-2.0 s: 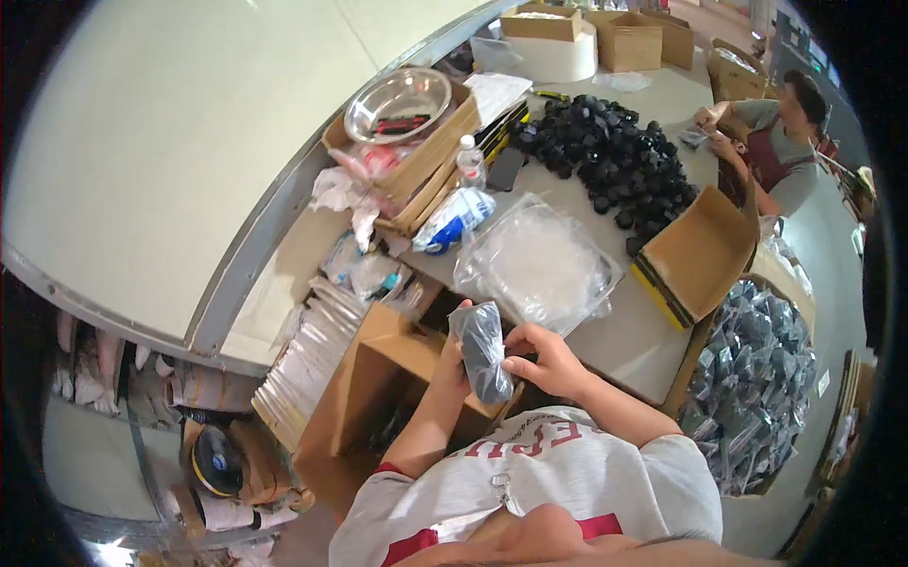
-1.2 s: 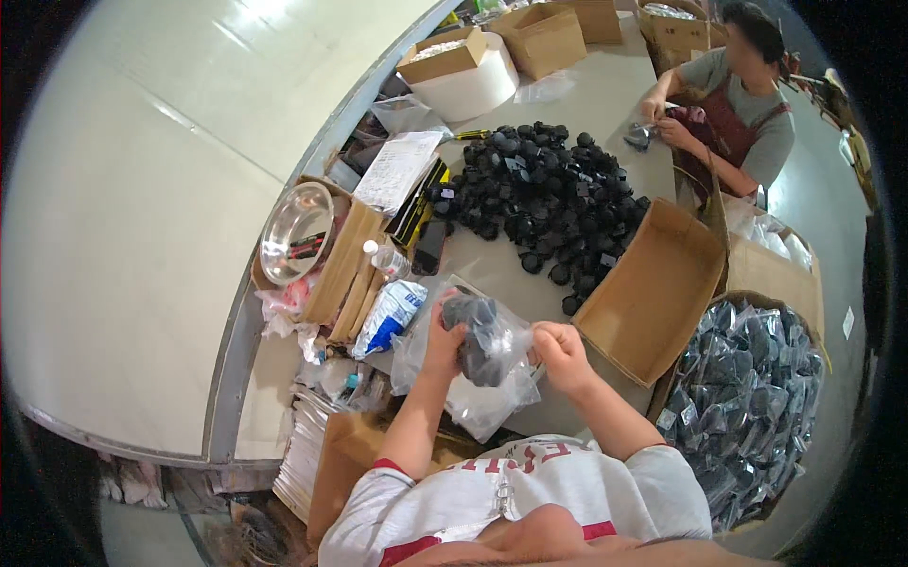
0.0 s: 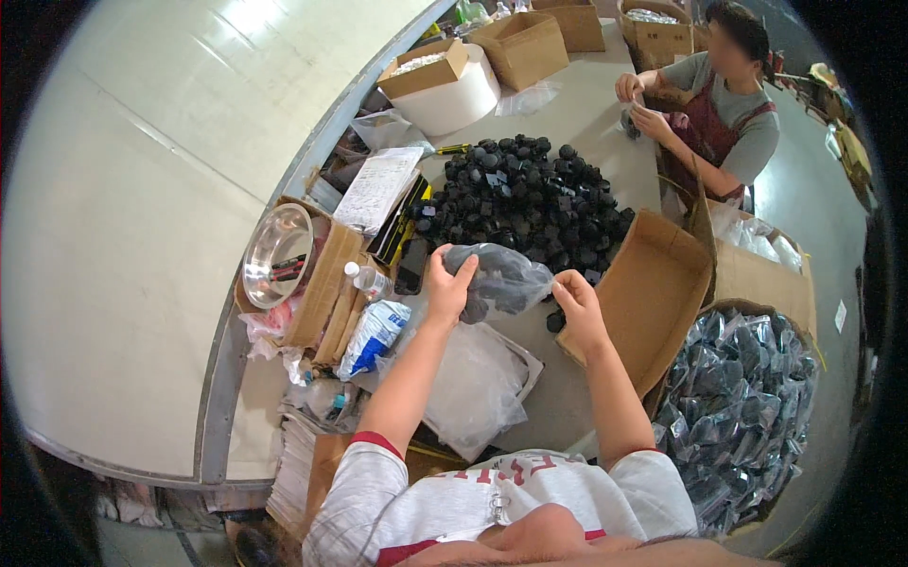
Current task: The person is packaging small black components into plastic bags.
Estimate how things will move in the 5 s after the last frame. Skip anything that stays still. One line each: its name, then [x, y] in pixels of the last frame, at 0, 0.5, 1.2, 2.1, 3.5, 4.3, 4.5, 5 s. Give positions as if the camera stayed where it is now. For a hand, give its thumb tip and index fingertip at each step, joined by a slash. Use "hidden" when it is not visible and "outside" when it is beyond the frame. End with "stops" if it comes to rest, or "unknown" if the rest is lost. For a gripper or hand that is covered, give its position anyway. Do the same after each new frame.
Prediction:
clear plastic bag of black components: [499, 279] [534, 270] [469, 304] hidden hidden hidden hidden hidden
clear plastic bag of black components: hidden hidden hidden hidden [356, 523] [456, 393] [456, 384] [481, 348]
left hand: [473, 258]/[453, 245] [522, 227]/[513, 225] [431, 264]/[427, 275] [401, 526]/[396, 522] [342, 523]/[345, 522] [447, 386]/[448, 371] [441, 375]/[441, 361] [440, 324]/[455, 318]
right hand: [551, 287]/[554, 287] [580, 274]/[585, 274] [568, 311]/[576, 301] [476, 369]/[474, 347] [454, 400]/[447, 383] [466, 405]/[484, 396] [477, 393]/[490, 390] [540, 291]/[534, 311]

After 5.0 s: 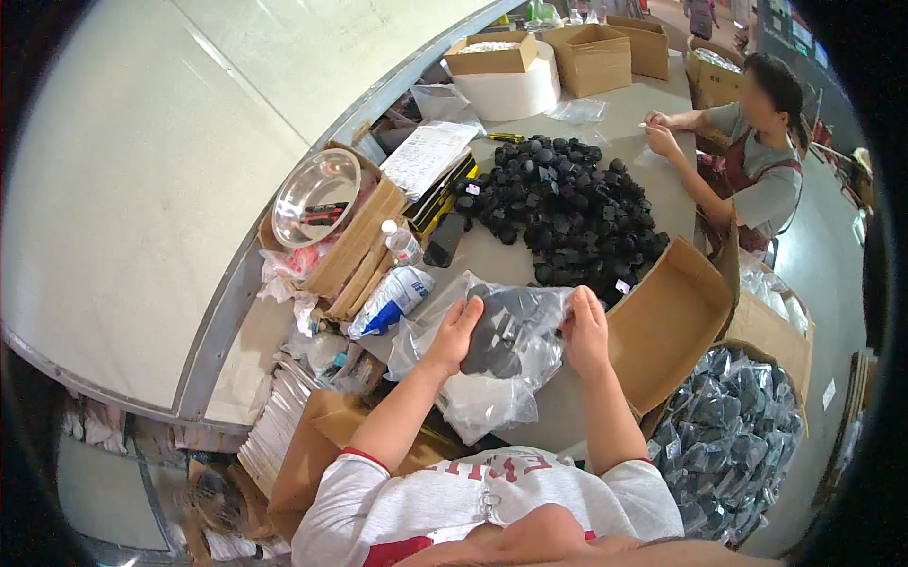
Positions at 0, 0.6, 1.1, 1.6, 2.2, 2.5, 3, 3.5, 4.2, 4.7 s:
clear plastic bag of black components: [511, 332] [561, 253] [529, 278] [467, 336] hidden hidden hidden hidden hidden hidden
clear plastic bag of black components: hidden hidden hidden hidden hidden hidden [372, 477] [374, 420] [456, 366] [470, 331]
left hand: [477, 299]/[490, 297] [531, 209]/[526, 222] [509, 220]/[504, 217] [378, 342]/[355, 326] [399, 482]/[396, 478] [388, 474]/[383, 467] [371, 484]/[370, 471] [357, 422]/[374, 406] [436, 360]/[457, 351] [462, 317]/[468, 315]
right hand: [579, 288]/[570, 307] [601, 287]/[604, 293] [589, 311]/[590, 314] [474, 376]/[470, 344] [459, 367]/[457, 346] [448, 411]/[448, 391] [483, 361]/[491, 326] [504, 348]/[494, 329] [469, 360]/[481, 357] [487, 347]/[500, 351]

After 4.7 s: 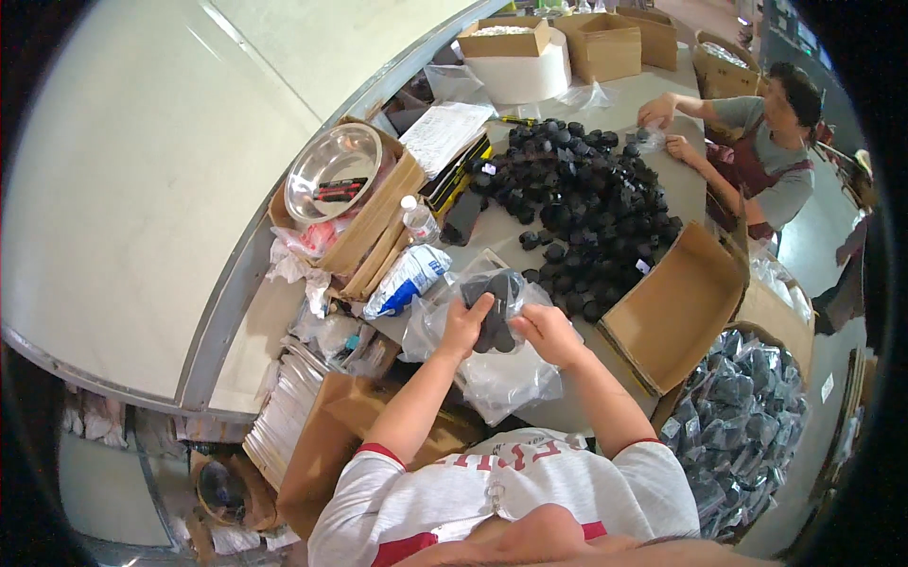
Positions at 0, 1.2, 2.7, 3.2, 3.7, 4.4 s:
clear plastic bag of black components: [495, 308] [573, 251] [426, 399] [452, 388] hidden hidden
stack of empty clear plastic bags: [494, 361] [494, 361] [494, 361] [494, 361] [500, 328] [501, 314]
left hand: [488, 293]/[492, 291] [547, 217]/[546, 240] [413, 328]/[391, 314] [428, 393]/[421, 396] [522, 363]/[515, 350] [512, 333]/[476, 350]
right hand: [514, 323]/[525, 327] [611, 258]/[609, 268] [545, 315]/[546, 297] [499, 403]/[486, 389] [547, 307]/[543, 286] [526, 346]/[526, 311]

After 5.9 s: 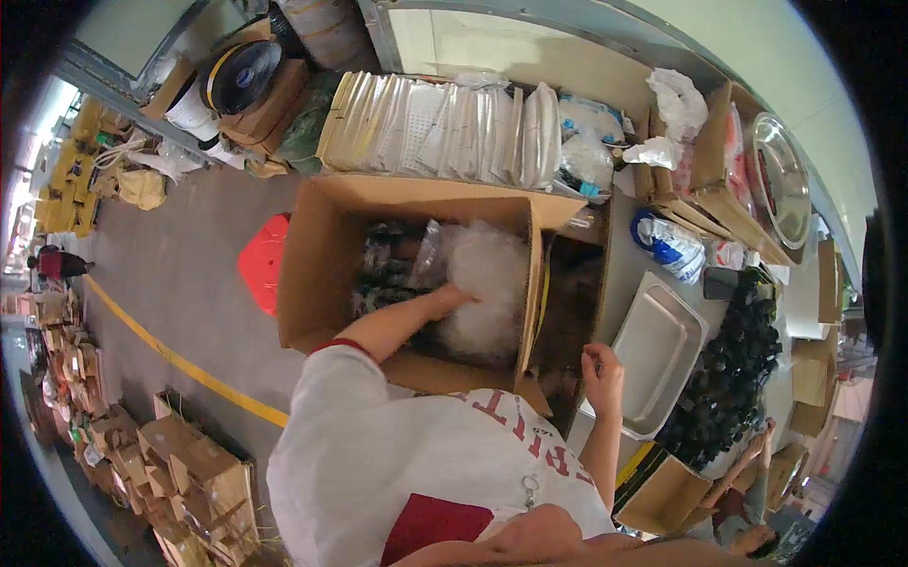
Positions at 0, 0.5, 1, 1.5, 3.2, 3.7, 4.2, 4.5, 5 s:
clear plastic bag of black components: hidden hidden hidden [463, 303] [726, 415] [731, 418] [721, 402] [722, 415] [724, 415]
left hand: [481, 299]/[481, 293] [409, 276]/[408, 267] [411, 266]/[413, 260] [435, 292]/[468, 277] [760, 393]/[741, 395] [757, 384]/[743, 368] [746, 370]/[735, 383] [750, 396]/[738, 411] [752, 386]/[741, 377]
right hand: [588, 357]/[591, 348] [571, 371]/[575, 364] [572, 380]/[577, 372] [554, 363]/[555, 341] [715, 451]/[714, 442] [717, 460]/[712, 456] [709, 434]/[705, 423] [717, 439]/[716, 430] [716, 446]/[715, 446]

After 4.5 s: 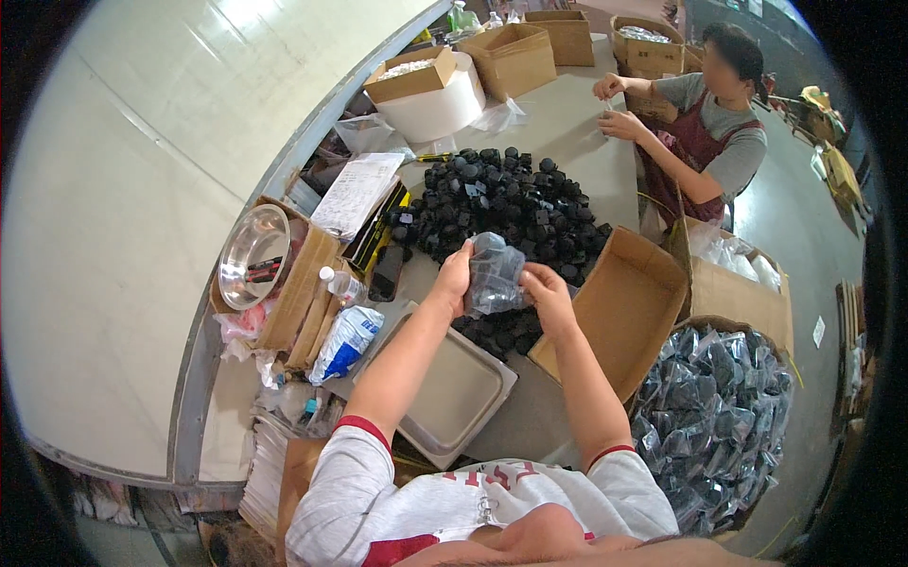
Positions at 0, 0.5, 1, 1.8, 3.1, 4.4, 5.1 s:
clear plastic bag of black components: [495, 275] [497, 269] [495, 247] [282, 482] hidden hidden hidden
clear plastic bag of black components: hidden hidden hidden hidden [393, 531] [443, 355] [514, 262]
left hand: [468, 239]/[492, 248] [462, 235]/[461, 246] [483, 197]/[477, 210] [290, 513]/[290, 516] [385, 538]/[383, 533] [422, 340]/[425, 333] [491, 221]/[480, 240]
right hand: [530, 270]/[526, 267] [536, 273]/[538, 271] [550, 270]/[553, 273] [475, 364]/[480, 362] [390, 473]/[389, 469] [496, 343]/[512, 349] [566, 256]/[558, 267]

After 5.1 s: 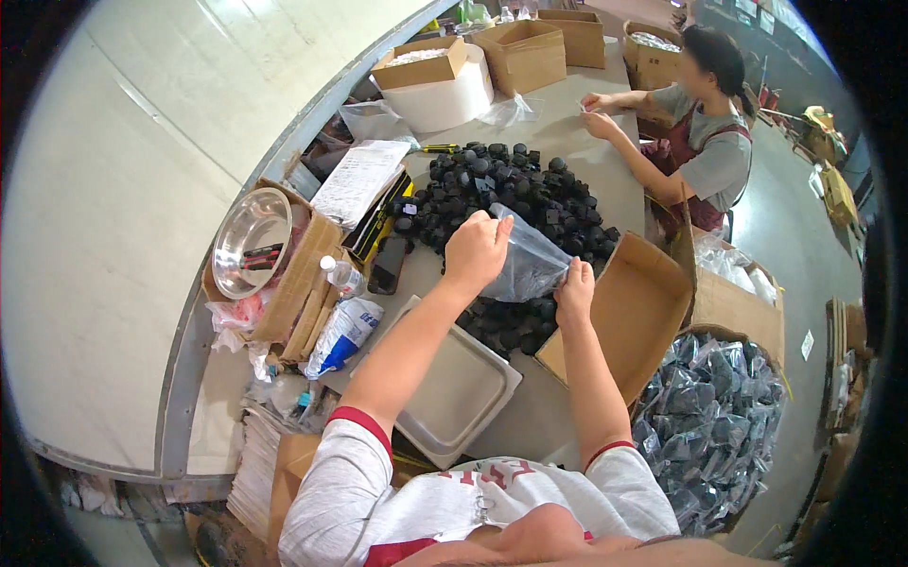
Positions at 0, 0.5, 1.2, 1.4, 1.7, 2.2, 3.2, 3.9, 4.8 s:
clear plastic bag of black components: [526, 261] [522, 239] [469, 242] [458, 242] [402, 270] [290, 486] hidden hidden hidden
clear plastic bag of black components: hidden hidden hidden hidden hidden hidden hidden [362, 553] [407, 415]
left hand: [510, 218]/[496, 237] [519, 194]/[525, 211] [452, 197]/[456, 208] [438, 202]/[448, 211] [369, 276]/[371, 274] [332, 495]/[326, 489] [417, 518]/[405, 506] [350, 547]/[367, 533] [402, 406]/[383, 387]
right hand: [576, 258]/[568, 268] [542, 256]/[541, 257] [504, 276]/[505, 268] [500, 280]/[498, 274] [502, 291]/[497, 283] [479, 322]/[473, 326] [410, 419]/[411, 419] [408, 436]/[410, 436] [430, 426]/[449, 419]

